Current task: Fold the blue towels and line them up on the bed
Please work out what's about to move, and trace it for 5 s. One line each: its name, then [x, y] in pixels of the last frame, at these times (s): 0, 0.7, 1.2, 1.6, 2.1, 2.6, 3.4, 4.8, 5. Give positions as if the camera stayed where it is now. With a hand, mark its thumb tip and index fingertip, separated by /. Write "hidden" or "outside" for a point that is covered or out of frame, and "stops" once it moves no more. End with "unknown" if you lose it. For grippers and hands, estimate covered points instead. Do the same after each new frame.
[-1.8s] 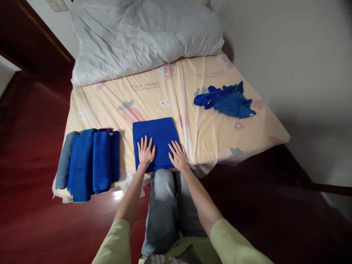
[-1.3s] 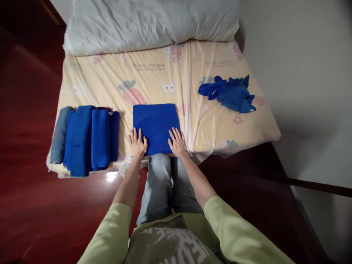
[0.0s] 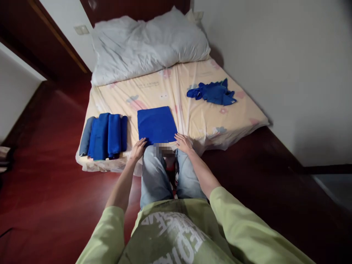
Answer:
left hand: [144, 146]/[147, 141] [140, 143]/[144, 139] [140, 139]/[142, 137] [138, 138]/[139, 138] [138, 138]/[139, 139] [139, 138]/[139, 139] [153, 143]/[151, 136] [149, 141]/[146, 133] [150, 142]/[146, 133]
right hand: [176, 141]/[173, 136] [178, 136]/[174, 133] [180, 134]/[175, 132] [179, 132]/[177, 132] [178, 131]/[177, 131] [178, 132]/[178, 133] [173, 140]/[170, 133] [174, 138]/[171, 129] [174, 138]/[171, 129]

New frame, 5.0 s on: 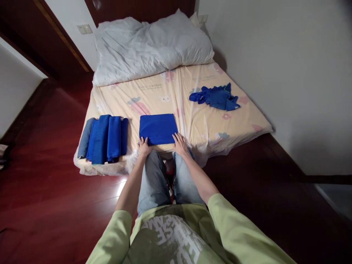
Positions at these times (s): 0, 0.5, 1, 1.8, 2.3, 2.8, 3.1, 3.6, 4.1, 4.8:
left hand: [150, 147]/[147, 137] [144, 147]/[146, 137] [141, 144]/[142, 139] [138, 141]/[138, 140] [138, 140]/[136, 140] [137, 141]/[135, 139] [144, 142]/[143, 138] [142, 143]/[143, 137] [137, 146]/[137, 142] [136, 139]/[136, 140]
right hand: [175, 143]/[173, 134] [176, 143]/[174, 133] [178, 141]/[172, 134] [177, 136]/[177, 135] [178, 135]/[178, 133] [178, 137]/[175, 132] [174, 139]/[172, 132] [176, 141]/[172, 133] [176, 142]/[174, 137] [174, 136]/[176, 135]

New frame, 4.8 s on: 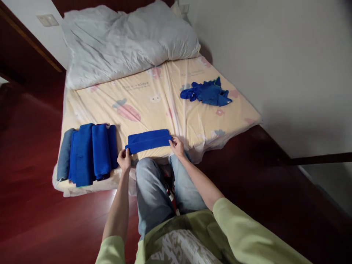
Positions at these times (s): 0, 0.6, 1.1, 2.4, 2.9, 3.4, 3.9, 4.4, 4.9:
royal blue towel: [149, 141] [149, 141] [148, 141] [149, 144] [149, 144] [153, 144] [143, 150] [96, 153] [90, 149]
left hand: [127, 149]/[127, 149] [127, 146]/[127, 147] [126, 152]/[127, 147] [127, 148]/[124, 146] [126, 148]/[126, 143] [134, 151]/[135, 147] [124, 177]/[129, 171] [93, 182]/[94, 173] [155, 193]/[150, 181]
right hand: [170, 140]/[171, 138] [171, 139]/[172, 138] [170, 142]/[167, 137] [170, 139]/[170, 137] [170, 139]/[171, 136] [166, 148]/[164, 144] [154, 135]/[149, 135] [94, 132]/[88, 135] [176, 170]/[173, 164]

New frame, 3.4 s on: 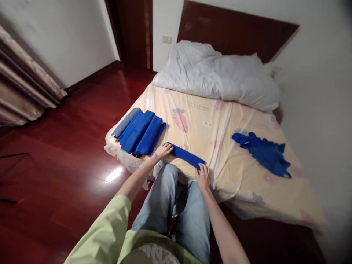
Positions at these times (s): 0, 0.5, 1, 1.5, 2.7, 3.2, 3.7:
royal blue towel: [186, 156] [179, 155] [146, 133] [139, 127] stops
lighter blue towel: [269, 156] [269, 156] [269, 156] [269, 156] [269, 156] [270, 153] [228, 174]
left hand: [170, 150]/[173, 148] [156, 165]/[161, 163] [134, 151]/[138, 145] [168, 198]/[171, 184] [181, 169]/[174, 158] stops
right hand: [197, 168]/[197, 163] [196, 151]/[192, 148] [156, 118]/[150, 117] [196, 194]/[195, 187] [249, 159]/[255, 157] [257, 150]/[259, 150] [208, 202]/[214, 193]

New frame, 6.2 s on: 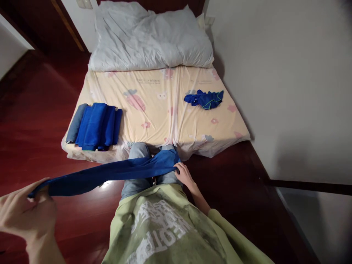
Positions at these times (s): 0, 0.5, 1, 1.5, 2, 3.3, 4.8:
lighter blue towel: [113, 172] [119, 171] [151, 111] [177, 106] [171, 120] [167, 94] [165, 123]
right hand: [178, 171]/[173, 168] [185, 155]/[182, 156] [243, 96]/[236, 95] [276, 97]/[269, 97] [268, 99]/[266, 101] [240, 90]/[238, 88] [178, 121]/[181, 113]

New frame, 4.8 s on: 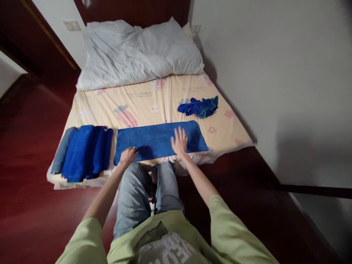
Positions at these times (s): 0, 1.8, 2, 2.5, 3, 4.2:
left hand: [137, 152]/[135, 151] [142, 160]/[135, 157] [142, 160]/[135, 157] [141, 161]/[135, 157] [140, 160]/[135, 156] [139, 168]/[140, 165]
right hand: [172, 138]/[175, 129] [196, 119]/[199, 114] [182, 127]/[183, 122] [185, 128]/[191, 124] [163, 186]/[162, 176] [189, 201]/[198, 189]

